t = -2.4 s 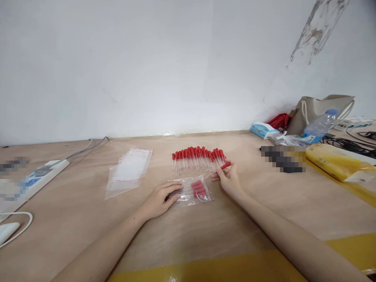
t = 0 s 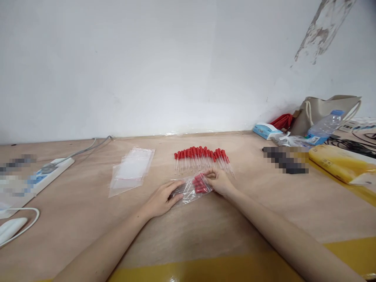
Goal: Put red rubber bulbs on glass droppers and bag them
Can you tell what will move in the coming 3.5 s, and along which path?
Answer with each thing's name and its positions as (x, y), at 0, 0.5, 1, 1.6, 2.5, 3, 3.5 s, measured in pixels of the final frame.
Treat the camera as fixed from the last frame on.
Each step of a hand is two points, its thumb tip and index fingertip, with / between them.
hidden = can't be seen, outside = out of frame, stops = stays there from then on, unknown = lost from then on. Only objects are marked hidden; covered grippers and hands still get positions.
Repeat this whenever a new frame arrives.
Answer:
clear zip bag: (192, 189) (192, 189) (192, 189) (194, 189) (159, 183) (159, 162) (159, 162)
left hand: (182, 195)/(187, 183) (182, 195)/(187, 182) (182, 195)/(188, 183) (183, 200)/(191, 191) (156, 193)/(163, 192) (142, 162)/(144, 161) (148, 160)/(147, 158)
right hand: (200, 178)/(205, 176) (202, 180)/(203, 177) (201, 175)/(202, 176) (203, 183)/(208, 178) (203, 187)/(206, 187) (203, 187)/(207, 186) (207, 181)/(209, 182)

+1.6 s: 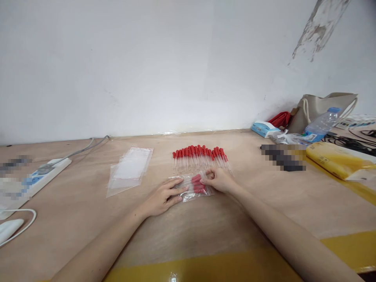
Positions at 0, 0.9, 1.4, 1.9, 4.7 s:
clear zip bag: (192, 187) (157, 182) (157, 162) stops
clear zip bag: hidden hidden (137, 158) (139, 157) (194, 195)
left hand: (181, 199)/(189, 189) (154, 192)/(161, 191) (140, 161)/(142, 160) (146, 159)/(145, 158) (189, 201)/(192, 189)
right hand: (201, 182)/(206, 177) (201, 185)/(205, 185) (202, 185)/(205, 184) (206, 179)/(207, 181) (219, 163)/(219, 163)

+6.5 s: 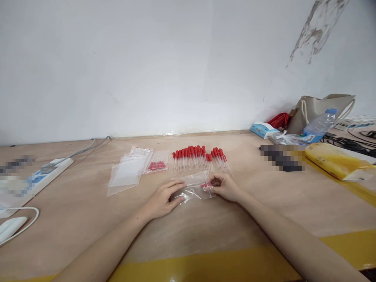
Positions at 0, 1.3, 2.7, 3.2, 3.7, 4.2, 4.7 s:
glass dropper with red bulb: hidden (211, 160) (199, 187) (195, 188) (195, 188) (195, 188) hidden
glass dropper with red bulb: hidden hidden hidden (224, 159) (220, 156) (226, 169) (204, 181)
right hand: (205, 189)/(208, 187) (212, 163)/(212, 156) (209, 185)/(207, 184) (219, 159)/(221, 160) (216, 155)/(217, 157) (222, 167)/(231, 161) (208, 180)/(213, 176)

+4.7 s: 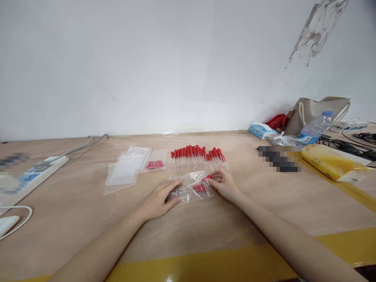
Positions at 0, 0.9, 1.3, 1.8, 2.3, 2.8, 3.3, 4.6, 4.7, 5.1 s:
glass dropper with red bulb: (203, 180) (193, 185) (193, 185) hidden hidden hidden hidden hidden hidden hidden
glass dropper with red bulb: hidden (219, 156) (221, 156) (219, 168) (218, 172) (201, 181) (191, 182) stops
left hand: (180, 198)/(184, 179) (180, 198)/(186, 186) (180, 199)/(186, 186) (181, 198)/(186, 186) (180, 198)/(185, 185) (180, 197)/(184, 180) (181, 198)/(186, 185) stops
right hand: (207, 179)/(211, 176) (217, 159)/(217, 159) (219, 159)/(227, 146) (216, 167)/(226, 162) (217, 169)/(223, 169) (207, 180)/(206, 177) (208, 178)/(204, 173) (216, 167)/(227, 154) (216, 168)/(226, 157) (215, 168)/(224, 163)

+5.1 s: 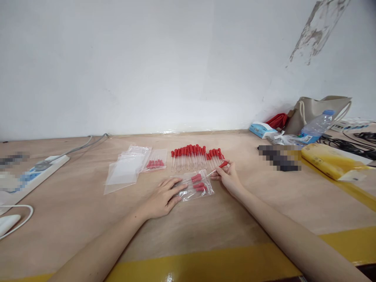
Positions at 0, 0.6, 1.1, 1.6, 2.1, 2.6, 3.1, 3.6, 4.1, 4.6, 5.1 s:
clear zip bag: (193, 186) (192, 185) (192, 185) (193, 186) (194, 187) (195, 184) (180, 188) (156, 156) stops
clear zip bag: hidden hidden hidden hidden hidden hidden hidden hidden (125, 168) (137, 164) (195, 190)
glass dropper with red bulb: (217, 169) (203, 179) hidden hidden hidden hidden hidden hidden hidden hidden hidden
left hand: (180, 197)/(188, 186) (180, 197)/(188, 185) (181, 197)/(188, 182) (180, 197)/(189, 187) (181, 198)/(190, 188) (177, 189)/(177, 171) (179, 181)/(179, 178) (158, 156)/(155, 144) (130, 169)/(116, 167) (135, 171)/(139, 160) (184, 208)/(192, 192)
right hand: (215, 167)/(224, 162) (208, 175)/(211, 174) (204, 178)/(203, 175) (203, 179)/(204, 178) (204, 185)/(209, 175) (206, 178)/(202, 177) (196, 200)/(192, 194) (209, 184)/(211, 184) (209, 185)/(210, 186) (224, 165)/(225, 168) (224, 164)/(226, 167)

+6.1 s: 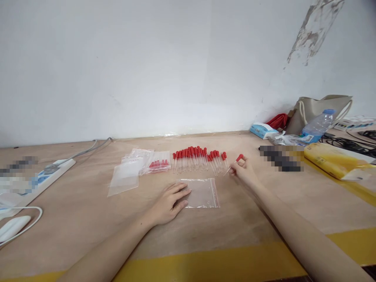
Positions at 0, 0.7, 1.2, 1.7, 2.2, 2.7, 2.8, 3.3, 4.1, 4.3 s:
glass dropper with red bulb: (234, 164) (210, 180) (202, 188) (197, 193) stops
glass dropper with red bulb: hidden (226, 161) (226, 161) (226, 161) (224, 158) (231, 162) (228, 169) (206, 184) (198, 193) (198, 193)
left hand: (186, 202)/(193, 191) (188, 203)/(191, 186) (188, 203)/(192, 186) (184, 197)/(190, 188) (184, 198)/(190, 191) (185, 198)/(190, 191) (184, 198)/(190, 191) (184, 198)/(190, 185) (184, 196)/(183, 198) (184, 198)/(184, 197)
right hand: (230, 164)/(237, 155) (215, 177)/(219, 175) (209, 191)/(209, 188) (218, 177)/(217, 176) (221, 161)/(225, 159) (227, 162)/(233, 151) (225, 167)/(233, 156) (214, 182)/(214, 180) (228, 161)/(231, 156) (230, 160)/(235, 150)

